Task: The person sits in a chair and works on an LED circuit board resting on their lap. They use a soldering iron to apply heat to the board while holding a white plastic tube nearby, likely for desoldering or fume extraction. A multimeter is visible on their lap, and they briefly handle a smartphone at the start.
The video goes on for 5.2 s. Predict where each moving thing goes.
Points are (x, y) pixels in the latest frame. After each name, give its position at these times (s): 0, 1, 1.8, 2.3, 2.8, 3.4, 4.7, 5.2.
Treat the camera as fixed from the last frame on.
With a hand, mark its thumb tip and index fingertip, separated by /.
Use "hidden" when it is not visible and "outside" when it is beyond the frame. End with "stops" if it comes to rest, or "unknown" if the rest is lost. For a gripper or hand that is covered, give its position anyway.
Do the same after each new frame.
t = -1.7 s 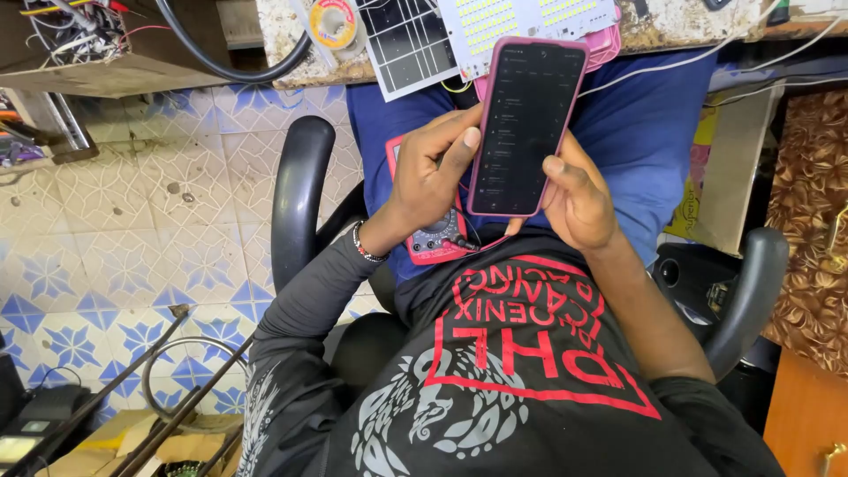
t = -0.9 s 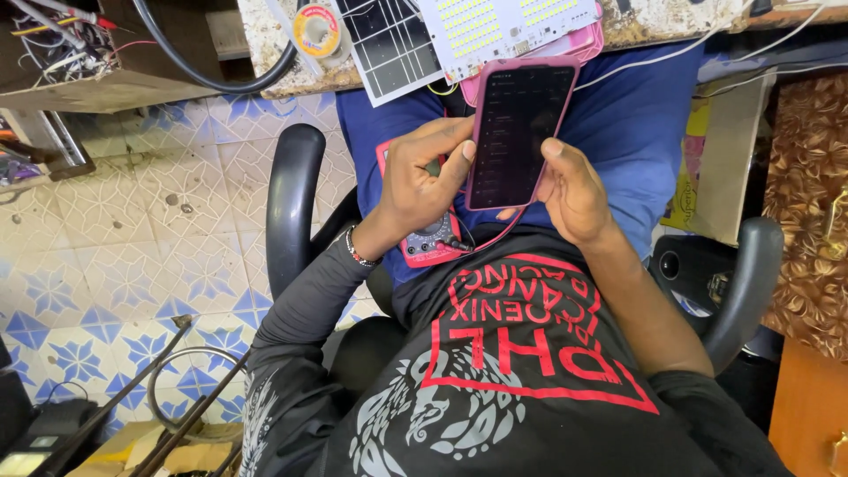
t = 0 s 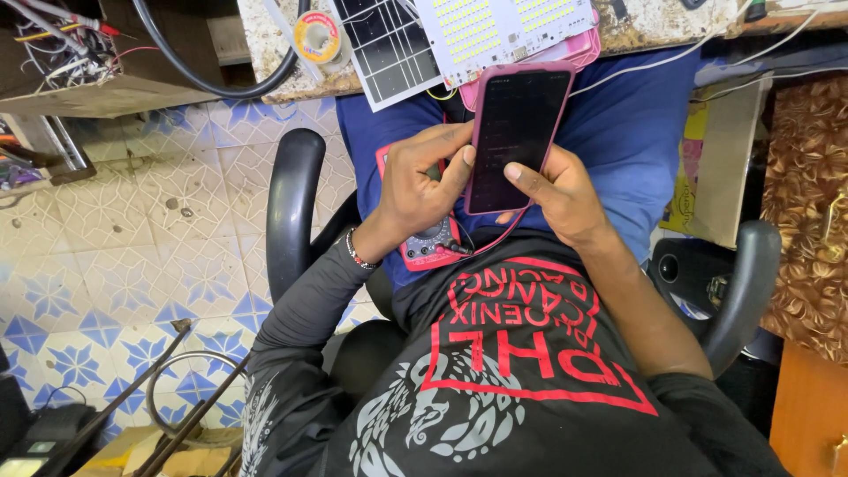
smartphone in pink case: (518, 139) (695, 44) outside stops
left hand: (473, 148)/(491, 121) (473, 141)/(485, 126) (432, 113)/(446, 98) (286, 54)/(268, 19) (297, 52)/(282, 19) (298, 51)/(286, 22) (323, 50)/(298, 8) (325, 61)/(306, 22)
right hand: (507, 168)/(493, 160) (812, 36)/(710, 29) outside outside (648, 71)/(636, 19) (678, 71)/(664, 14) (673, 71)/(690, 8) (649, 66)/(661, 19)

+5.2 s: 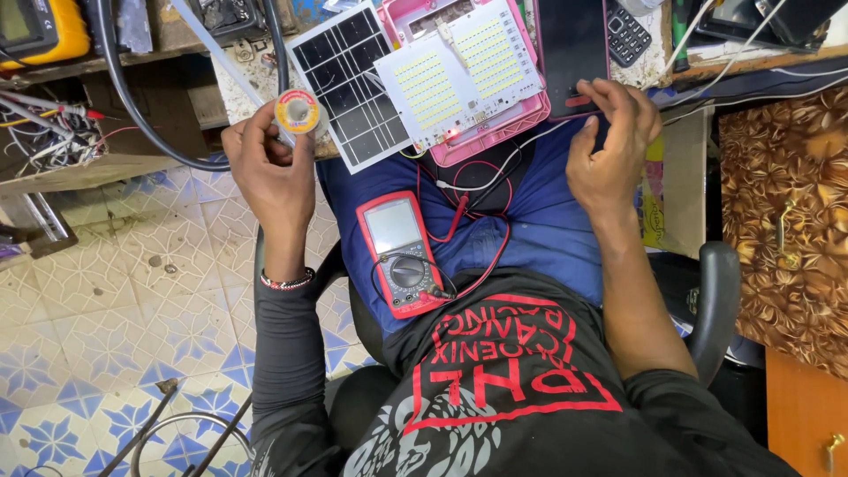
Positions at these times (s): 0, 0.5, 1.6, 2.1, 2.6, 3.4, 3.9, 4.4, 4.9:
long translucent white glue stick: (223, 56) (223, 56) (223, 56) (223, 56) (248, 93) (201, 128) (333, 63) (267, 185) (324, 200)
soldering iron with black handle: hidden hidden hidden hidden hidden hidden hidden (652, 206) (591, 205)
left hand: (300, 135)/(280, 104) (302, 134)/(275, 100) (300, 134)/(281, 102) (301, 131)/(280, 101) (302, 141)/(272, 99) (262, 111)/(287, 122) (371, 169)/(393, 195) (305, 174)/(360, 185) (414, 212)/(423, 205)
right hand: (591, 122)/(594, 85) (590, 122)/(597, 80) (594, 123)/(588, 75) (601, 137)/(607, 104) (540, 172)/(543, 145) outside unknown

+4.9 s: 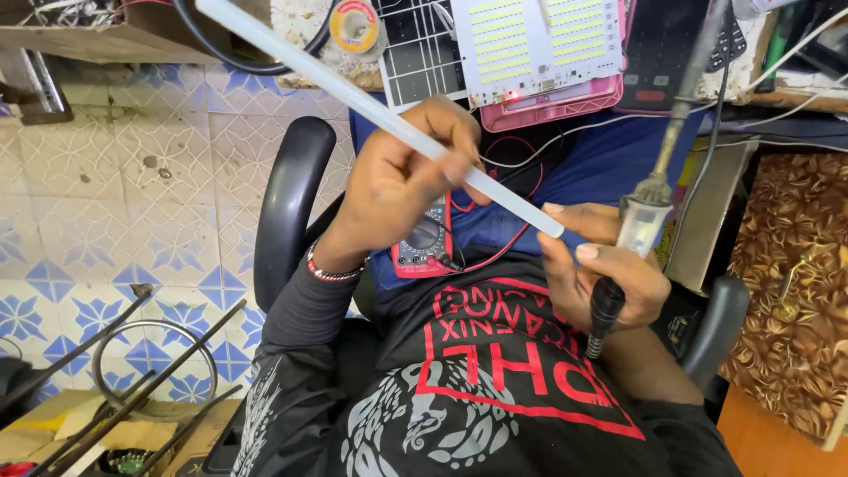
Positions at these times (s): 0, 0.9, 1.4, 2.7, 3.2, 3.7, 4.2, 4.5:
long translucent white glue stick: (384, 119) (374, 51) (355, 38) (357, 69) (429, 166) (426, 156) stops
soldering iron with black handle: (649, 205) (706, 182) (678, 160) (621, 134) stops
left hand: (465, 165)/(471, 161) (472, 71)/(450, 58) (462, 69)/(450, 60) (478, 117)/(494, 112) (484, 148)/(500, 107) (485, 141)/(499, 106) stops
right hand: (545, 239)/(589, 253) (737, 213)/(741, 180) (721, 181)/(689, 182) (653, 135)/(653, 135) stops

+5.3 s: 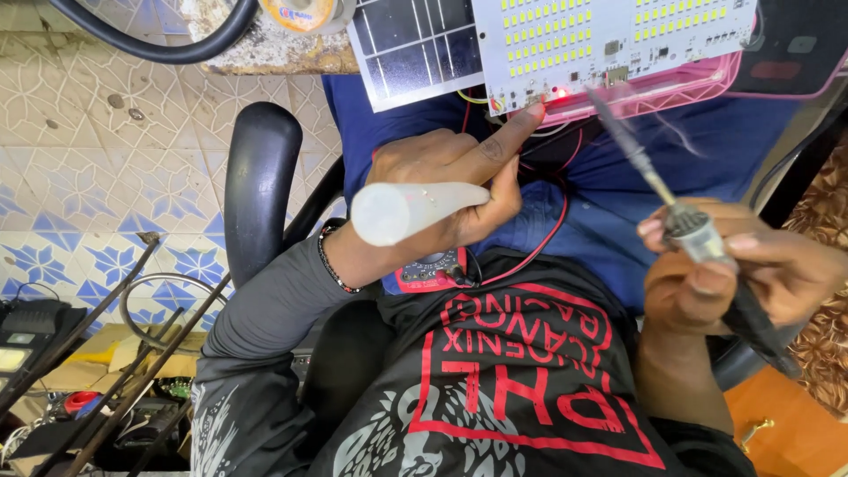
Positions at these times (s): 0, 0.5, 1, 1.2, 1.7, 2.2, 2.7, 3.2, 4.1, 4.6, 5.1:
long translucent white glue stick: (421, 204) (413, 205) (406, 222) (409, 218) (410, 218) (409, 217) (413, 214) (412, 213) (399, 219) (335, 205) (337, 215)
soldering iron with black handle: (690, 231) (647, 221) (650, 221) (651, 223) (652, 225) (653, 224) (651, 222) (655, 222) (687, 239) (729, 250) (735, 246)
left hand: (504, 151)/(537, 107) (502, 146)/(535, 107) (500, 144)/(535, 110) (498, 144)/(536, 109) (500, 144)/(537, 109) (501, 143)/(536, 109) (502, 144)/(537, 110) (503, 144)/(536, 109) (500, 144)/(534, 111) (494, 151)/(520, 140) (507, 152)/(522, 138)
right hand: (708, 268)/(747, 243) (664, 256)/(697, 228) (667, 257)/(699, 230) (668, 257)/(696, 231) (671, 259)/(701, 231) (672, 259)/(703, 233) (669, 258)/(699, 230) (674, 258)/(700, 230) (709, 272)/(738, 244) (765, 282)/(774, 263) (761, 289)/(779, 250)

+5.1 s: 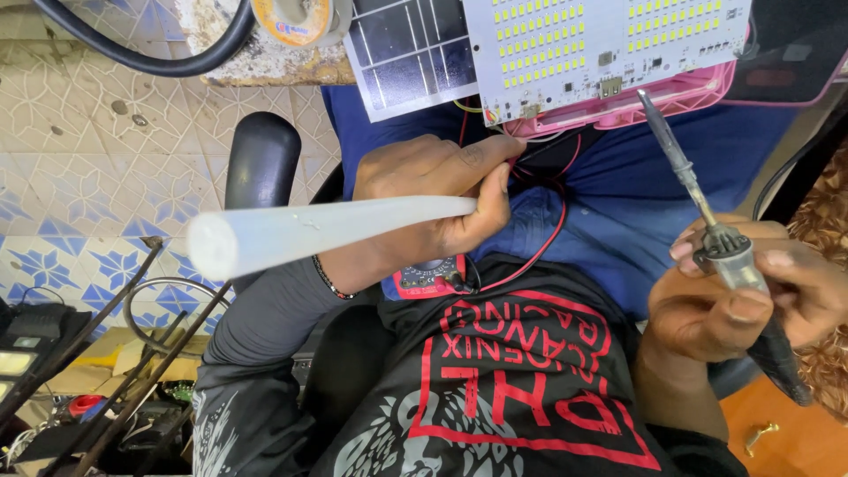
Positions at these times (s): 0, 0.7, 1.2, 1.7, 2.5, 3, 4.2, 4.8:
long translucent white glue stick: (334, 225) (268, 131) (314, 64) (324, 49) (327, 47) stops
soldering iron with black handle: (730, 256) (786, 218) (776, 230) (753, 219) (736, 211) (736, 211) (723, 198) (718, 195)
left hand: (502, 162)/(517, 148) (457, 130)/(424, 100) (437, 115)/(429, 83) (440, 93)/(433, 64) (440, 90)/(434, 61) stops
right hand: (756, 299)/(774, 259) (825, 267)/(748, 248) (825, 282)/(732, 249) (812, 254)/(749, 238) (794, 257)/(762, 231) (795, 243)/(771, 213) (785, 227)/(768, 188) (778, 222)/(760, 185)

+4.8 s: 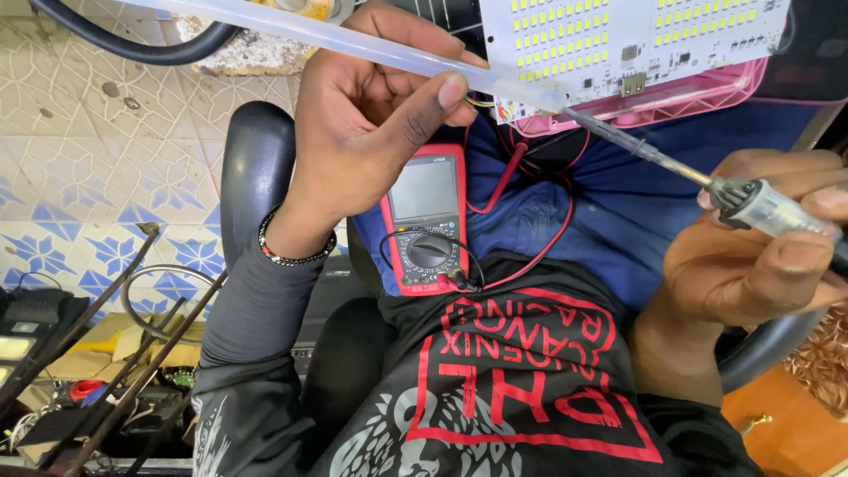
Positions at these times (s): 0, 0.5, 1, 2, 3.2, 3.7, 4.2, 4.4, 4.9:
soldering iron with black handle: (749, 204) (747, 203) (741, 199) (737, 196) (738, 194) (749, 199) (738, 198) (740, 197) (732, 195)
right hand: (816, 237)/(795, 194) (814, 236)/(794, 200) (814, 228)/(788, 208) (813, 228)/(778, 214) (815, 224)/(782, 209) (820, 230)/(765, 227) (807, 226)/(782, 196) (810, 227)/(766, 213) (801, 224)/(788, 242)

